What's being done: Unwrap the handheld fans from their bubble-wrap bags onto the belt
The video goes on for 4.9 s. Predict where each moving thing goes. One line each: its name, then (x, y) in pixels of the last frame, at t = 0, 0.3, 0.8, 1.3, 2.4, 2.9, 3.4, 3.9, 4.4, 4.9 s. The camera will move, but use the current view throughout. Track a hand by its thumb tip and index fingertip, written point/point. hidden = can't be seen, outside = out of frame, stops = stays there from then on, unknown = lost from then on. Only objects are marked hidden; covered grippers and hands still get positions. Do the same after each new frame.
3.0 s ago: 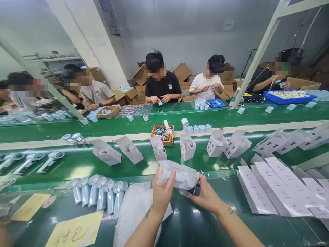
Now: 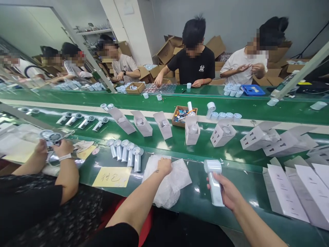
light blue handheld fan: (214, 182) (232, 202) (226, 197) (227, 203) (236, 221) (222, 215) (213, 182) (226, 179) stops
light blue handheld fan: (137, 158) (137, 158) (137, 158) (137, 158) (137, 158) (137, 158) (136, 156) (172, 166) (199, 200) (204, 207)
bubble-wrap bag: (178, 174) (191, 154) (198, 184) (194, 182) (214, 177) (226, 210) (212, 186) (229, 183) stops
bubble-wrap bag: hidden hidden hidden hidden hidden hidden hidden (154, 179) (166, 174) (188, 168)
left hand: (172, 164)/(172, 163) (184, 166)/(187, 169) (201, 181)/(195, 181) (219, 204)/(213, 189) (217, 201)/(218, 205) (219, 207)/(213, 210) (151, 166)/(149, 163) (159, 168)/(160, 178) (165, 173)/(162, 175) (185, 178)/(187, 182)
right hand: (211, 173)/(211, 174) (230, 192)/(224, 192) (225, 189)/(224, 190) (227, 194)/(224, 196) (230, 202)/(229, 202) (242, 216)/(243, 219) (212, 181)/(215, 177) (183, 163)/(183, 164) (191, 186)/(187, 189) (198, 194)/(196, 188)

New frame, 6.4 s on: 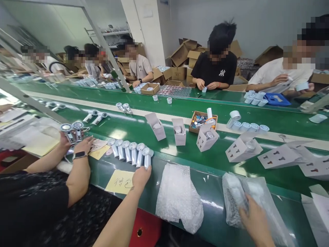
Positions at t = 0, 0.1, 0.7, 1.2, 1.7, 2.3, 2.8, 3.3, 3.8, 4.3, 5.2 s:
light blue handheld fan: hidden (154, 160) (221, 219) (239, 243) outside outside (221, 202) (221, 181) stops
light blue handheld fan: (140, 154) (140, 154) (140, 154) (140, 154) (140, 154) (140, 154) (140, 154) (157, 155) (237, 208) (243, 223) (272, 227)
bubble-wrap bag: (177, 192) (177, 192) (179, 181) (210, 201) (243, 212) outside (220, 203) (221, 181) stops
bubble-wrap bag: hidden hidden hidden hidden hidden (192, 201) (192, 201) (192, 201) (197, 198) (222, 181) (241, 190)
right hand: (235, 200)/(240, 193) (227, 195)/(230, 189) (220, 213)/(217, 206) (236, 236)/(222, 217) outside/(251, 231) outside (225, 204)/(223, 188) (204, 179)/(203, 179) (236, 195)/(231, 196) (240, 210)/(231, 201) (265, 216)/(254, 207)

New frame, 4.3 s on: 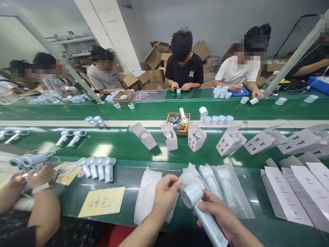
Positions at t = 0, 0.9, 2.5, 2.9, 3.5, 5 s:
light blue handheld fan: (203, 214) (227, 209) (193, 195) (191, 192) hidden (192, 189)
light blue handheld fan: (108, 169) (108, 169) (108, 169) (136, 182) (202, 213) (195, 234)
bubble-wrap bag: (190, 178) (207, 182) (192, 199) (194, 198) hidden (193, 190)
left hand: (183, 188)/(183, 192) (194, 211)/(195, 204) unknown
right hand: (197, 203)/(195, 196) (218, 202)/(216, 195) (187, 203)/(189, 184) (183, 194)/(186, 183) (192, 209)/(189, 200) (184, 222)/(189, 215)

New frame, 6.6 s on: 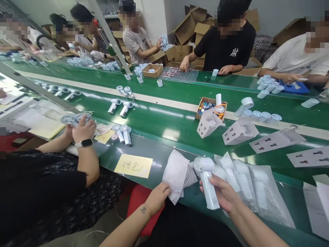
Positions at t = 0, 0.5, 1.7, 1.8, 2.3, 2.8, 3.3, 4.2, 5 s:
light blue handheld fan: (205, 170) (214, 175) (214, 175) (214, 175) (214, 175) (214, 175) (214, 175) hidden hidden
light blue handheld fan: (208, 183) (220, 214) (255, 228) (254, 234) (245, 226) (243, 220) (252, 222) hidden hidden
light blue handheld fan: hidden (165, 153) (165, 153) (165, 153) (165, 153) (165, 153) (165, 153) (191, 168) (214, 205)
bubble-wrap bag: (204, 170) (212, 173) (212, 173) (212, 173) (212, 173) (212, 173) (212, 173) hidden hidden
bubble-wrap bag: (175, 175) (188, 184) (242, 177) (235, 179) (232, 186) (232, 190) (249, 218) hidden hidden
bubble-wrap bag: hidden hidden (185, 180) (185, 180) (185, 180) (185, 180) (185, 180) (185, 180) (208, 178)
left hand: (167, 194)/(172, 193) (198, 191)/(197, 195) (243, 213)/(245, 205) (245, 215)/(238, 195) (234, 207)/(231, 203) (242, 225)/(246, 232) outside (186, 167)/(186, 176) (202, 185)/(198, 189)
right hand: (207, 177)/(204, 173) (219, 219)/(208, 204) (257, 211)/(244, 192) (257, 216)/(242, 199) (241, 207)/(239, 212) (245, 205)/(243, 209) (258, 210)/(239, 199) (200, 160)/(196, 163) (219, 208)/(209, 194)

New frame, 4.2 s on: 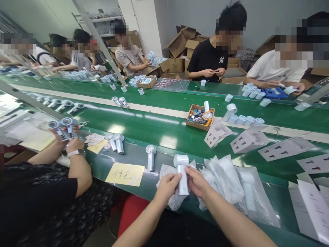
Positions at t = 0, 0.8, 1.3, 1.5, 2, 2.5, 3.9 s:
light blue handheld fan: (182, 174) (204, 211) (201, 207) (203, 210) (209, 218) (235, 191) (192, 128)
bubble-wrap bag: (172, 185) (194, 182) (192, 193) (179, 189) (227, 223) (275, 209) (203, 122)
left hand: (175, 173)/(175, 182) (188, 190)/(186, 195) (191, 216)/(187, 216) (189, 203)/(189, 199) (214, 213)/(207, 212) (266, 239)/(265, 183) (195, 115)/(187, 117)
right hand: (185, 165)/(183, 168) (202, 211)/(196, 199) (190, 212)/(184, 197) (162, 197)/(160, 185) outside/(228, 230) (272, 208)/(270, 215) (202, 137)/(203, 126)

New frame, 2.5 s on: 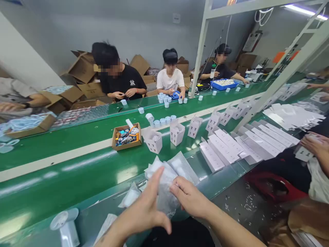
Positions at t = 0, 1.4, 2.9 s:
light blue handheld fan: (166, 189) (112, 151) (130, 145)
bubble-wrap bag: (164, 191) (110, 154) (131, 144)
white product box: hidden (129, 160) (135, 158)
left hand: (171, 218)/(166, 171) (96, 148)/(90, 154) (129, 153)/(130, 145)
right hand: (169, 189)/(173, 194) (127, 160)/(124, 149) (134, 160)/(130, 146)

